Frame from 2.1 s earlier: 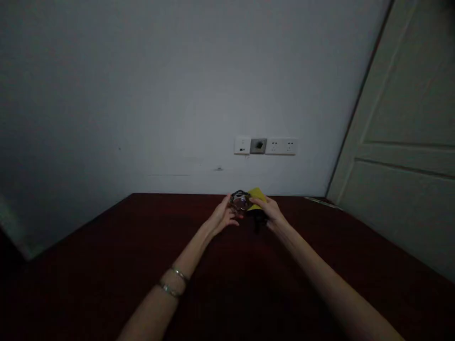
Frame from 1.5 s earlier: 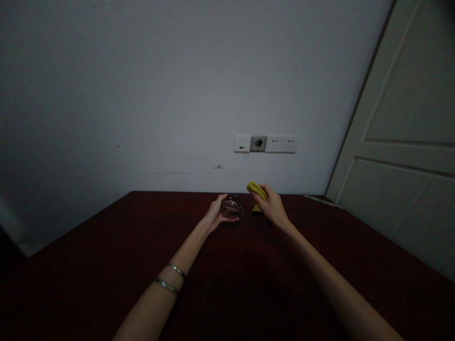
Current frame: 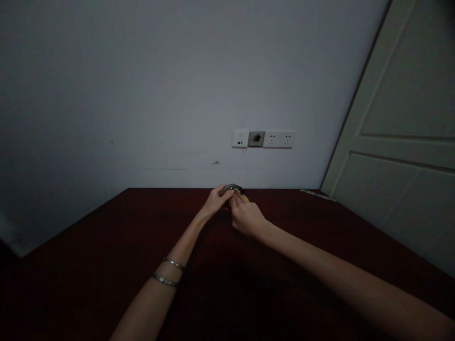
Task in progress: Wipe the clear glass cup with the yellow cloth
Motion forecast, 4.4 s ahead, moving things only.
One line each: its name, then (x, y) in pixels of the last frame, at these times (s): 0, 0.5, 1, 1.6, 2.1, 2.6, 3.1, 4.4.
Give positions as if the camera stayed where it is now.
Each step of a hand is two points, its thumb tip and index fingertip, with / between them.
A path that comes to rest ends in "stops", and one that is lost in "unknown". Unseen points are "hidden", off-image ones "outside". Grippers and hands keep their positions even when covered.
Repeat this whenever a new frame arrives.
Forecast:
clear faceted glass cup: (231, 194) (231, 194) (227, 195) (224, 197) (223, 206) (222, 203) (229, 197) (231, 191)
yellow cloth with black backing: (243, 199) (238, 199) (257, 184) (254, 191) (230, 205) (231, 203) (231, 207) (237, 207)
left hand: (234, 192)/(234, 190) (234, 192)/(235, 190) (220, 186)/(234, 190) (218, 188)/(233, 193) (226, 193)/(235, 212) (226, 191)/(230, 202) (229, 185)/(229, 196) (225, 181)/(230, 189)
right hand: (235, 214)/(227, 198) (239, 198)/(233, 202) (263, 183)/(255, 185) (253, 192)/(247, 182) (237, 214)/(223, 208) (232, 215)/(223, 206) (233, 215)/(226, 209) (238, 209)/(235, 209)

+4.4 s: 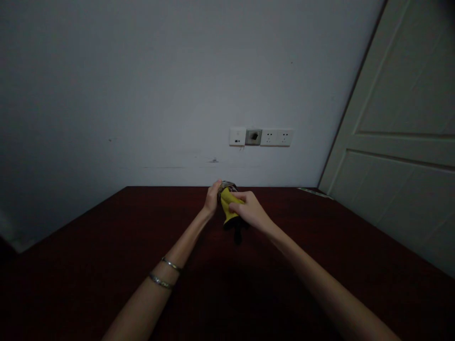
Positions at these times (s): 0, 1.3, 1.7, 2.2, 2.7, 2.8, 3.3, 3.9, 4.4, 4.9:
clear faceted glass cup: (227, 190) (229, 220) (231, 215) (237, 203) (234, 203) (233, 199) (228, 202) (234, 208) (237, 200) (232, 200)
yellow cloth with black backing: (231, 207) (240, 217) (247, 213) (236, 215) (239, 219) (244, 216) (264, 183) (247, 194) (251, 192) (246, 192)
left hand: (220, 180)/(225, 188) (240, 207)/(242, 227) (236, 200)/(238, 213) (238, 190)/(236, 202) (237, 191)/(234, 200) (234, 188)/(234, 198) (225, 188)/(242, 201) (229, 185)/(250, 205) (227, 188)/(243, 200) (222, 185)/(236, 195)
right hand: (232, 208)/(229, 208) (246, 232)/(230, 234) (244, 227)/(236, 221) (241, 223)/(234, 218) (245, 220)/(230, 210) (252, 218)/(235, 203) (269, 184)/(263, 166) (244, 202)/(241, 185) (243, 196)/(244, 184) (237, 197)/(237, 180)

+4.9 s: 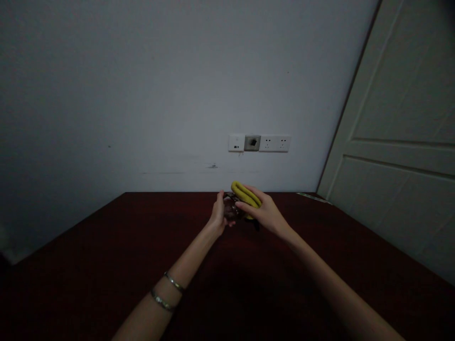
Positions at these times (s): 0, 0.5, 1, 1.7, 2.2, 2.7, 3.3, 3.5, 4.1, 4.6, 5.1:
clear faceted glass cup: (232, 207) (236, 196) (229, 198) (238, 208) (235, 206) (237, 202) (240, 196) (237, 196) (237, 196) (240, 198) (240, 198)
yellow cloth with black backing: (247, 198) (255, 189) (241, 195) (249, 195) (245, 195) (246, 196) (257, 193) (254, 194) (254, 192) (257, 195) (258, 196)
left hand: (223, 191)/(237, 201) (230, 176)/(242, 194) (228, 182)/(244, 195) (229, 185)/(246, 205) (228, 184)/(244, 204) unknown
right hand: (237, 203)/(237, 187) (251, 184)/(247, 174) (235, 210)/(236, 194) (240, 196)/(235, 184) (239, 199)/(235, 185) (231, 224)/(233, 180) (238, 209)/(245, 171) (238, 211)/(243, 172) (247, 194)/(244, 179) (252, 191)/(250, 177) (255, 187)/(252, 174)

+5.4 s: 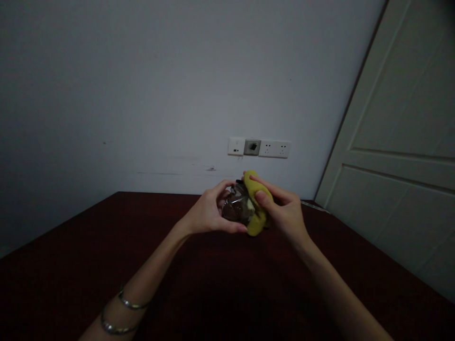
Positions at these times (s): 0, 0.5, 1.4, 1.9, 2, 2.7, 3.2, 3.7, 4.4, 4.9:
yellow cloth with black backing: (257, 202) (255, 201) (255, 202) (251, 204) (249, 202) (253, 202) (243, 205) (247, 200) (241, 199) (243, 197)
left hand: (249, 232)/(243, 187) (249, 231)/(243, 192) (249, 222)/(240, 195) (246, 214)/(236, 194) (246, 209)/(236, 195) (239, 231)/(241, 198) (240, 219)/(236, 193) (244, 221)/(239, 188) (240, 220)/(237, 186) (244, 223)/(240, 190)
right hand: (251, 195)/(251, 180) (245, 202)/(243, 186) (245, 202)/(245, 185) (247, 193)/(244, 179) (249, 194)/(243, 177) (237, 212)/(246, 175) (245, 198)/(238, 183) (245, 197)/(239, 185) (236, 206)/(230, 193) (240, 204)/(232, 191)

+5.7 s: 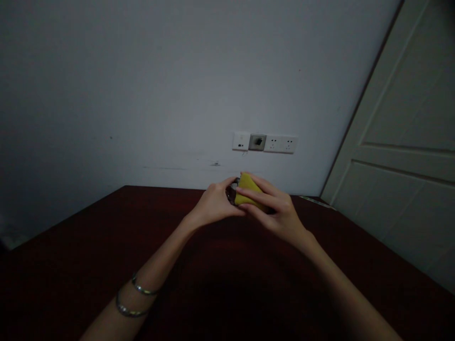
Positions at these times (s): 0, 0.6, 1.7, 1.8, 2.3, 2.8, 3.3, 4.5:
yellow cloth with black backing: (248, 191) (256, 195) (256, 196) (256, 196) (256, 197) (250, 194) (244, 194) (250, 196)
left hand: (248, 211)/(246, 186) (249, 210)/(243, 188) (251, 204)/(249, 197) (250, 202)/(248, 199) (250, 222)/(243, 180) (248, 216)/(243, 180) (246, 212)/(243, 177) (249, 211)/(240, 178)
right hand: (245, 203)/(238, 188) (248, 191)/(244, 179) (239, 218)/(248, 172) (237, 218)/(248, 172) (242, 202)/(248, 175) (245, 201)/(241, 187) (240, 206)/(234, 192) (244, 193)/(242, 180)

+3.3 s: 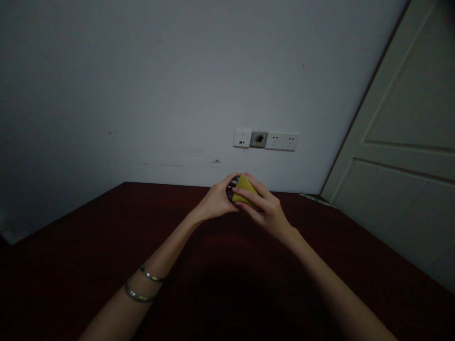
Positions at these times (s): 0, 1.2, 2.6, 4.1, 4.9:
clear faceted glass cup: (233, 190) (235, 190) (234, 191) (240, 189) (248, 188)
yellow cloth with black backing: (245, 191) (250, 193) (250, 189) (258, 190) (264, 190)
right hand: (240, 203)/(235, 189) (244, 190)/(242, 177) (242, 195)/(238, 180) (251, 191)/(248, 175) (245, 200)/(256, 164)

